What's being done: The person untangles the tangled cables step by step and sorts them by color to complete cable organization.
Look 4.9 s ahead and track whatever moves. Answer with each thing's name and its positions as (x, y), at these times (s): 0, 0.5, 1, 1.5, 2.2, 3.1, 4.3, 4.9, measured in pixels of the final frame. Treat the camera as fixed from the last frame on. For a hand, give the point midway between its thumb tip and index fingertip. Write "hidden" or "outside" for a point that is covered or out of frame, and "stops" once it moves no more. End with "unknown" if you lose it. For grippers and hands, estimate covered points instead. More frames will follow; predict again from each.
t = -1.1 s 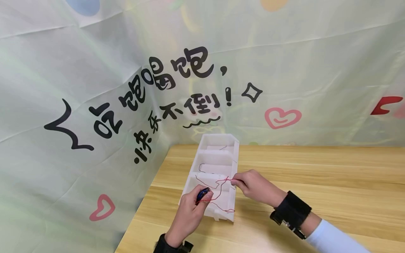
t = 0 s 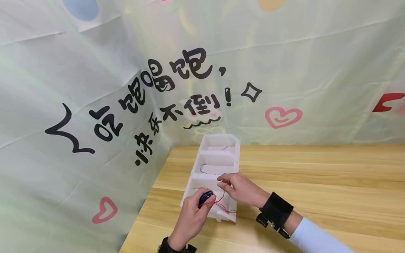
tangled cable bundle: (205, 197) (207, 199) (210, 198) (211, 197) (217, 199) (222, 202) (227, 205) (227, 200)
thin red cable: (218, 197) (204, 193) stops
left hand: (219, 199) (222, 201) (225, 200) (225, 199) (231, 201) (236, 204) (243, 209) (240, 203)
right hand: (221, 184) (226, 187) (233, 188) (242, 194) (243, 202) (239, 206) (240, 198) (245, 211)

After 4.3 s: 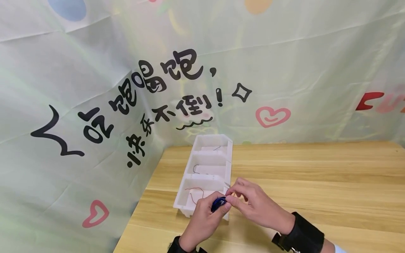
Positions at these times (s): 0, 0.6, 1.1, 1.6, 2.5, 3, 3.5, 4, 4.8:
tangled cable bundle: (218, 203) (218, 199) (214, 201) (217, 206) (218, 212) stops
thin red cable: (228, 198) (228, 199) (253, 167) (241, 178) (206, 188) (204, 195) (208, 198) stops
left hand: (235, 207) (231, 201) (227, 202) (232, 207) (232, 213) stops
right hand: (231, 196) (236, 209) (266, 176) (242, 179) (211, 187) (201, 187) (204, 186) (212, 190) (221, 192)

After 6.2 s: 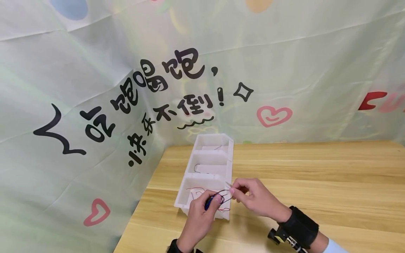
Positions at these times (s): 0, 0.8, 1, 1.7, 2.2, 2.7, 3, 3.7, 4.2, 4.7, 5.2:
tangled cable bundle: (213, 201) (217, 202) (217, 200) (215, 203) (215, 205) (215, 208) (214, 209) (213, 210) (219, 208) (220, 205) (218, 203)
thin black cable: (225, 195) (227, 207) (226, 204) (240, 192) (237, 177) (230, 168) (224, 165) (210, 169) stops
left hand: (224, 199) (230, 198) (229, 197) (229, 201) (228, 203) (228, 205) (226, 206) (226, 207) (233, 210) (234, 205) (232, 202)
right hand: (235, 194) (224, 193) (228, 192) (242, 184) (243, 170) (237, 164) (232, 163) (221, 166) (226, 172) (229, 178) (228, 183)

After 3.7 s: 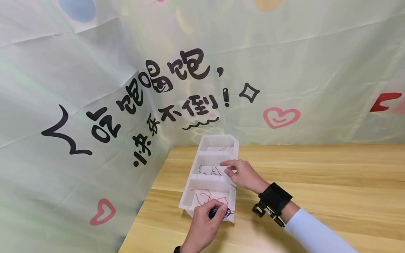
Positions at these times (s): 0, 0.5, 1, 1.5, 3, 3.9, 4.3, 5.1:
tangled cable bundle: (218, 212) (224, 211) (225, 208) (223, 206) (217, 194) (204, 193) stops
thin blue cable: hidden hidden hidden hidden hidden (238, 191) (244, 187) (224, 217)
left hand: (231, 210) (238, 213) (239, 208) (237, 205) (228, 192) (210, 187) (208, 190) (209, 184)
right hand: (227, 168) (231, 174) (234, 180) (233, 186) (226, 196) (252, 193) (257, 188) (223, 233)

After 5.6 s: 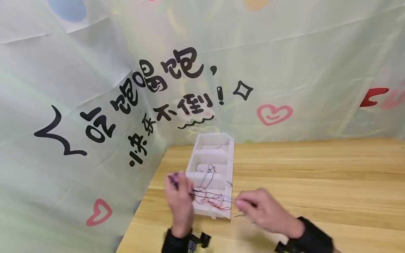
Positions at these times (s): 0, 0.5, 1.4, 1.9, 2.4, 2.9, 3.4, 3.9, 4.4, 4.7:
tangled cable bundle: (180, 183) (202, 186) (181, 184) (190, 191) (192, 193) (191, 192) (191, 192) (188, 192) stops
thin blue cable: (239, 207) (260, 182) (288, 174) (274, 171) (260, 166) (245, 161) (235, 153) (226, 145) (215, 137) (217, 147)
thin black cable: hidden hidden (209, 195) (231, 196) (230, 199) (228, 199) (227, 199) (224, 200) stops
left hand: (183, 178) (212, 183) (182, 189) (188, 197) (189, 199) (189, 199) (188, 198) (185, 198) (184, 201) (188, 202)
right hand: (241, 212) (267, 187) (293, 177) (279, 172) (263, 166) (247, 162) (238, 153) (230, 147) (218, 134) (218, 139)

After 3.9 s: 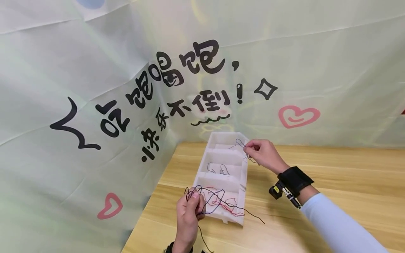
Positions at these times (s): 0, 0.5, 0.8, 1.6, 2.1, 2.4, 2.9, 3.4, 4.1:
tangled cable bundle: (204, 197) (201, 200) (203, 200) (219, 203) (223, 199) (221, 196) (219, 194) (220, 194) (223, 200)
thin blue cable: (244, 148) (231, 137) (232, 148) stops
thin black cable: (242, 209) (242, 211) (243, 211) (255, 213) (256, 206) (249, 197) (238, 187) (232, 189) (234, 183)
left hand: (200, 203) (199, 206) (203, 208) (218, 209) (223, 205) (222, 203) (222, 199) (232, 198) (242, 203)
right hand: (248, 150) (235, 135) (234, 140) (248, 157) (253, 164) (252, 168) (245, 182) (235, 206) (243, 199)

